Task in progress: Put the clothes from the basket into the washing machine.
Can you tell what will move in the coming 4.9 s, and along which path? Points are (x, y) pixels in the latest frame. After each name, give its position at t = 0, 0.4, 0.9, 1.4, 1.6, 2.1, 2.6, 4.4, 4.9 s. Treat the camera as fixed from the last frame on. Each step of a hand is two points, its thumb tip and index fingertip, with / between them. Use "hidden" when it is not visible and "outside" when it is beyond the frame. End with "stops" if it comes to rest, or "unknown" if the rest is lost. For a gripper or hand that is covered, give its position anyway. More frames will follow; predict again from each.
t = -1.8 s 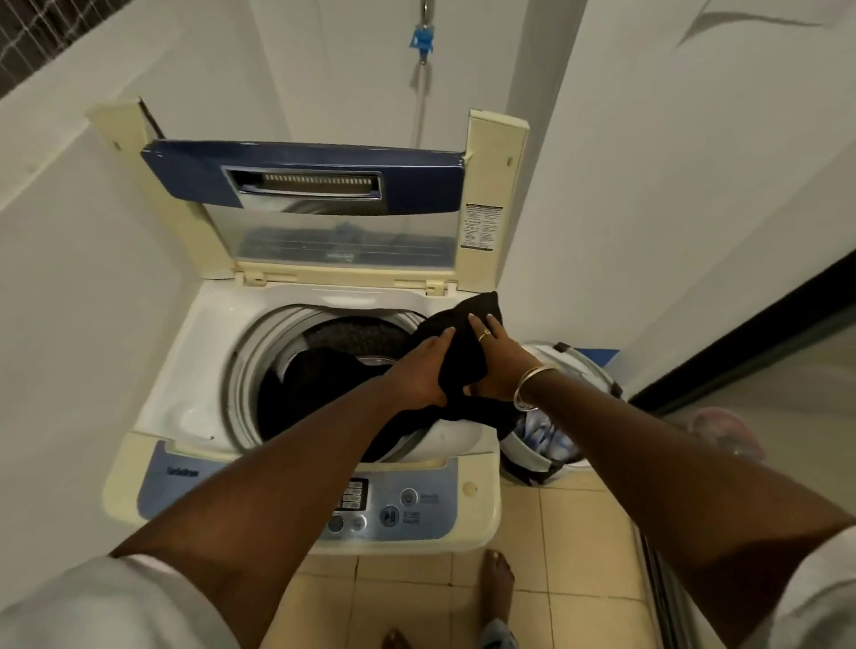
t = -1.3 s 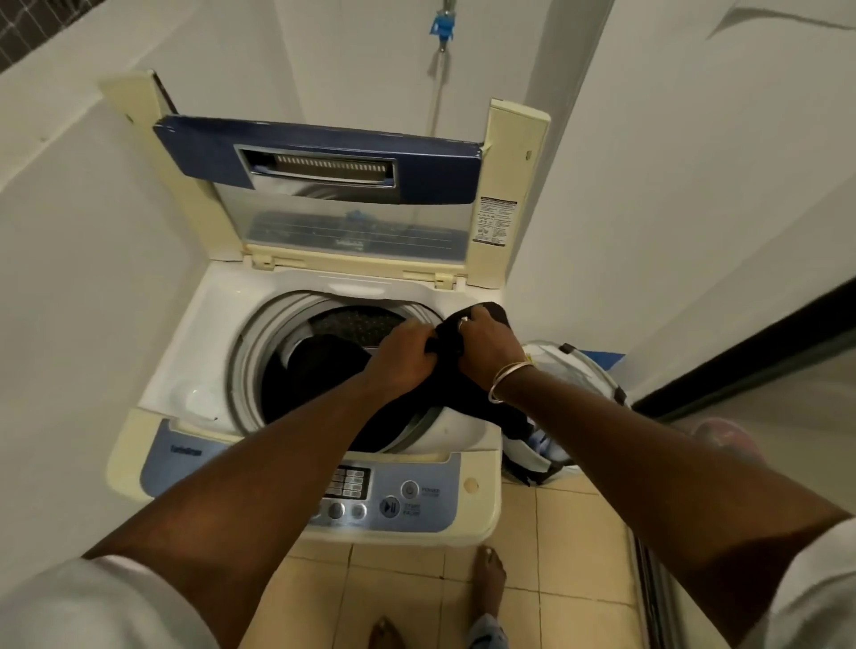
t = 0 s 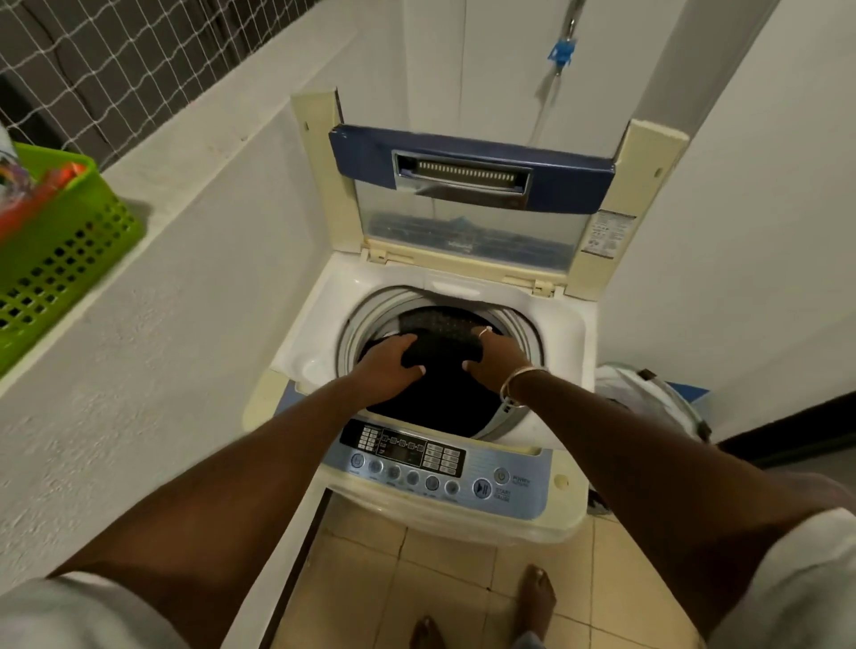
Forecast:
blue plaid cloth: (604, 455) (604, 455) (604, 455) (604, 455) (604, 455) (605, 446) (660, 405) (430, 323) (417, 356)
left hand: (426, 370)/(415, 336) (576, 357)/(575, 333) (673, 389)/(666, 376) (638, 419)/(623, 405) (622, 439)/(601, 407) (606, 444)/(600, 438) (666, 376)/(665, 375) (410, 273)/(406, 286) (395, 365)/(394, 358)
right hand: (469, 362)/(477, 335) (615, 358)/(619, 339) (692, 390)/(686, 380) (652, 424)/(650, 405) (628, 435)/(627, 403) (625, 442)/(627, 439) (686, 372)/(682, 383) (472, 316)/(465, 315) unknown

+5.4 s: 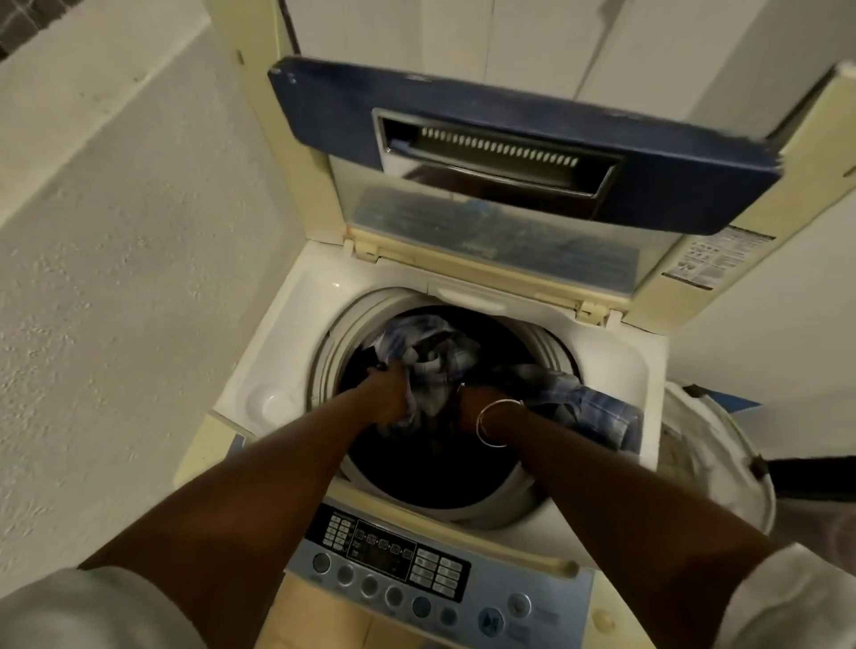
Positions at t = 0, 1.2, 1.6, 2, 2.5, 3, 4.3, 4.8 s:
blue plaid cloth: (431, 375) (453, 390) stops
plain beige cloth: (679, 462) (679, 462) (679, 462) (679, 462) (679, 462) (635, 454) outside hidden
left hand: (405, 399)/(397, 360) (770, 475)/(744, 433) (791, 464)/(760, 430) unknown
right hand: (453, 413)/(462, 387) (803, 496)/(772, 456) (806, 463)/(793, 438) (713, 463)/(712, 458) (657, 474)/(662, 441) (644, 476)/(650, 463) outside unknown

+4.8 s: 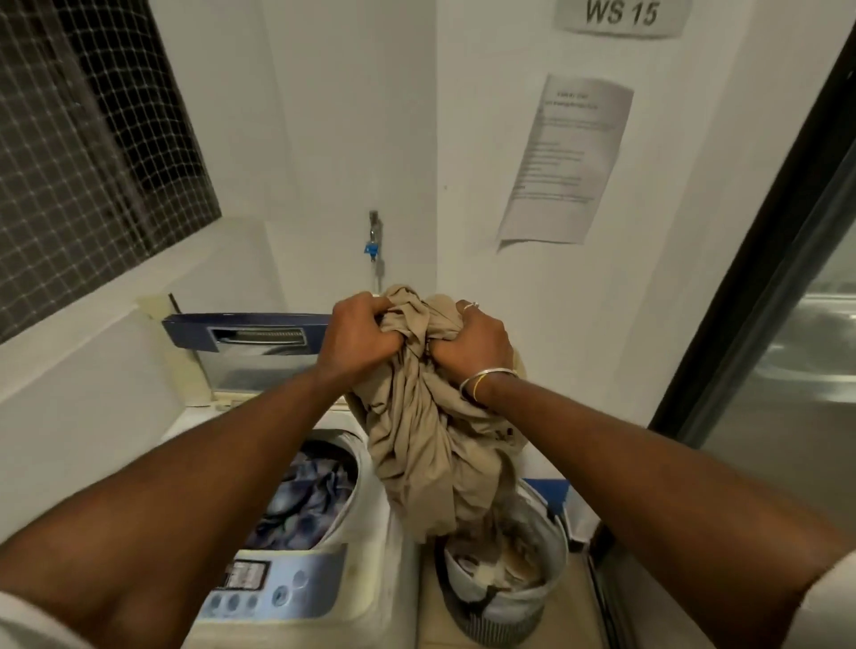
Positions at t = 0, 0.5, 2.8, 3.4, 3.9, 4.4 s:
plain beige cloth: (428, 415) (222, 407) (328, 490) (363, 475) (371, 475) (309, 439)
left hand: (395, 317)/(393, 312) (148, 302)/(158, 286) (298, 495)/(314, 458) (372, 487)/(366, 411) (373, 460)/(372, 443) (272, 393)/(274, 389)
right hand: (425, 332)/(439, 318) (203, 286)/(244, 263) (303, 495)/(313, 468) (427, 444)/(452, 429) (412, 466)/(412, 462) (313, 375)/(319, 365)

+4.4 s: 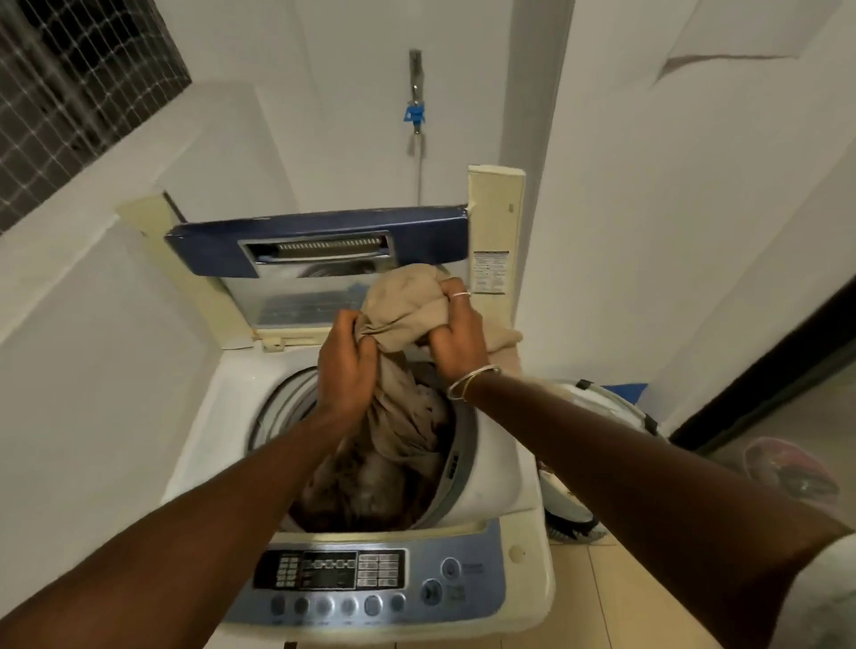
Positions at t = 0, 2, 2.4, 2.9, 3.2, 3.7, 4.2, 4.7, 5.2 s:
plain beige cloth: (399, 381) (379, 468) (382, 460) (358, 452) stops
left hand: (357, 333)/(358, 326) (371, 473)/(362, 447) (412, 448)/(399, 427) (563, 386)/(534, 356) (639, 385)/(609, 353) (598, 402)/(581, 388) (585, 476)/(558, 439) (573, 503)/(554, 452) unknown
right hand: (417, 302)/(419, 287) (379, 459)/(384, 435) (403, 474)/(401, 421) (571, 426)/(552, 362) (639, 404)/(621, 354) (615, 409)/(605, 385) (594, 470)/(584, 431) (574, 486)/(569, 449) unknown

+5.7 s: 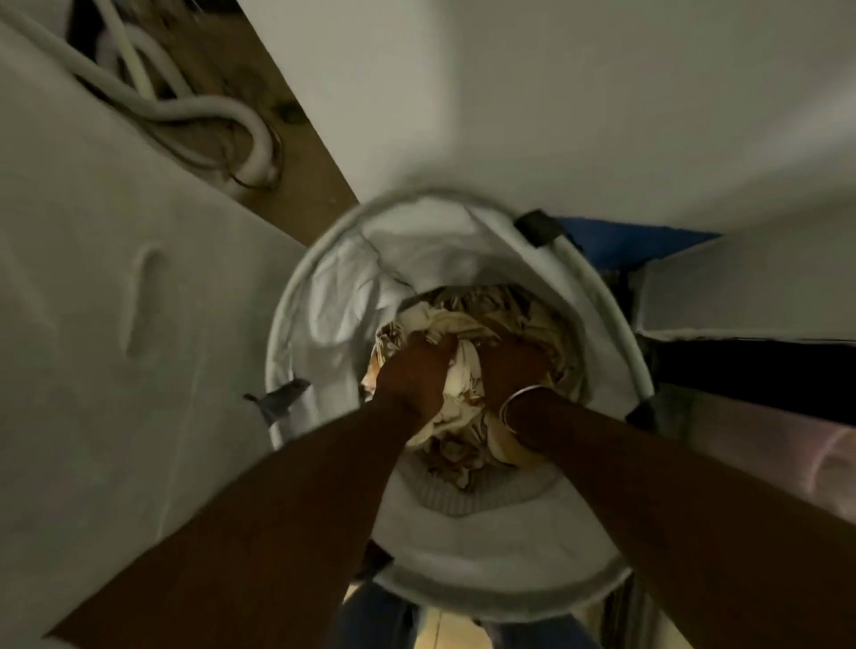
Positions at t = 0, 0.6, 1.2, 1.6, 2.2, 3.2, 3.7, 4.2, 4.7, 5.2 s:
cream and orange patterned sheet: (464, 381) (459, 525) hidden hidden hidden hidden hidden hidden hidden hidden
left hand: (438, 386)/(447, 325) (407, 423)/(431, 268) unknown
right hand: (477, 369)/(485, 345) (478, 357)/(501, 311) unknown

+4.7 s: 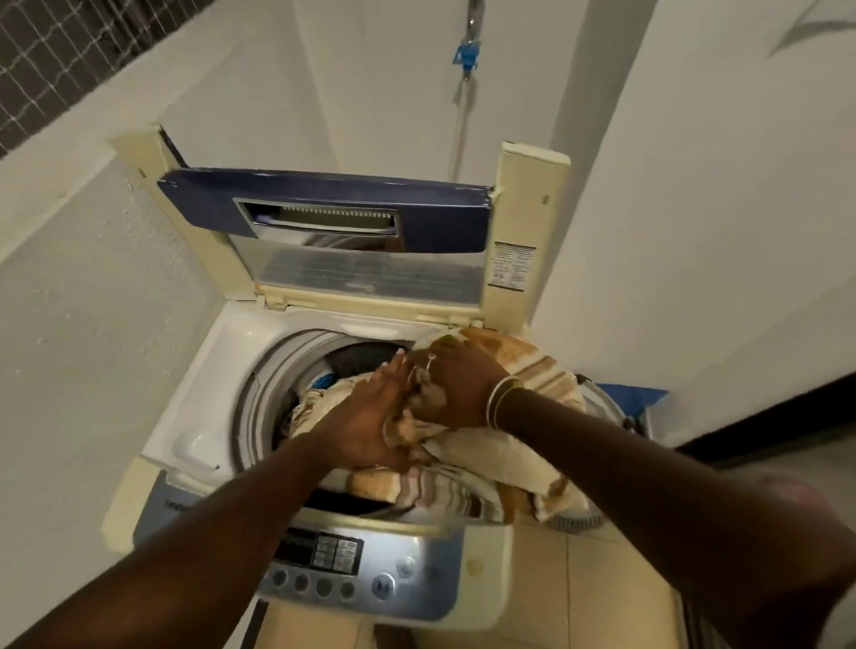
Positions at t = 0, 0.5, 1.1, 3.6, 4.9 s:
cream and orange patterned sheet: (448, 435) (480, 431) (462, 428) (360, 405) (271, 463)
left hand: (423, 474)/(415, 357) (484, 493)/(506, 371) (460, 416)/(468, 365) (342, 467)/(332, 390) (245, 452)/(240, 386)
right hand: (412, 410)/(419, 361) (510, 453)/(547, 355) (468, 403)/(484, 388) (344, 439)/(401, 395) (297, 454)/(336, 388)

